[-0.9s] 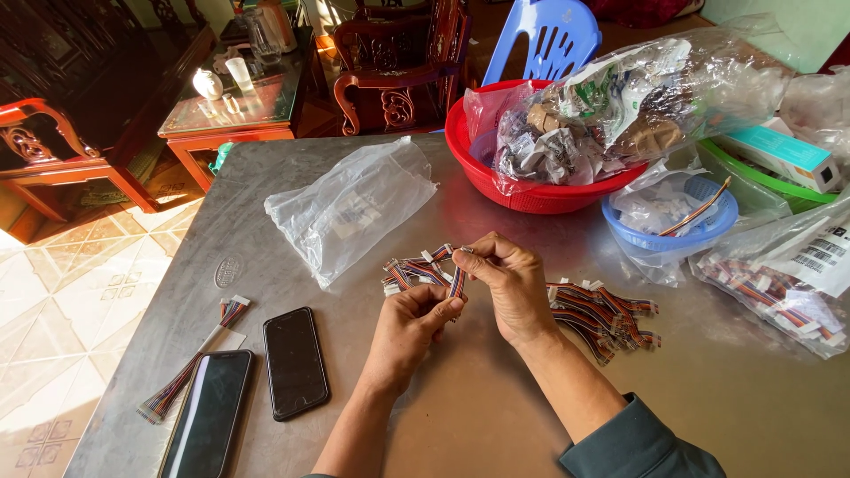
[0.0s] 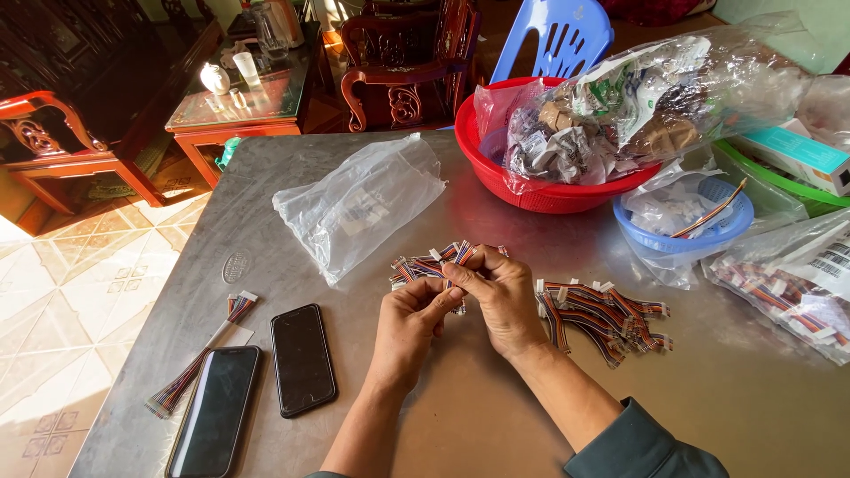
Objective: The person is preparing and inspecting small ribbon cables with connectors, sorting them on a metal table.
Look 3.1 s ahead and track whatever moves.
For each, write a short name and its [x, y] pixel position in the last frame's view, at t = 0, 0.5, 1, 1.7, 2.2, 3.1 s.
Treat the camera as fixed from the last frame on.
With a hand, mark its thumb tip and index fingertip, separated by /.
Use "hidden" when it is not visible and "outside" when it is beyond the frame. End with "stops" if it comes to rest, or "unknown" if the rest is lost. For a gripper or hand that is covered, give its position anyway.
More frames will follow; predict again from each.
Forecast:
short multicolored ribbon cable: [452, 283] [452, 264] [440, 260] [439, 258] [446, 260] [451, 258]
left hand: [460, 290]/[458, 296] [460, 289]/[454, 290] [447, 279]/[448, 286] stops
right hand: [445, 266]/[454, 274] [468, 245]/[468, 258] [441, 273]/[445, 273] [442, 267]/[444, 270] [444, 273]/[446, 270] [452, 274]/[453, 281]

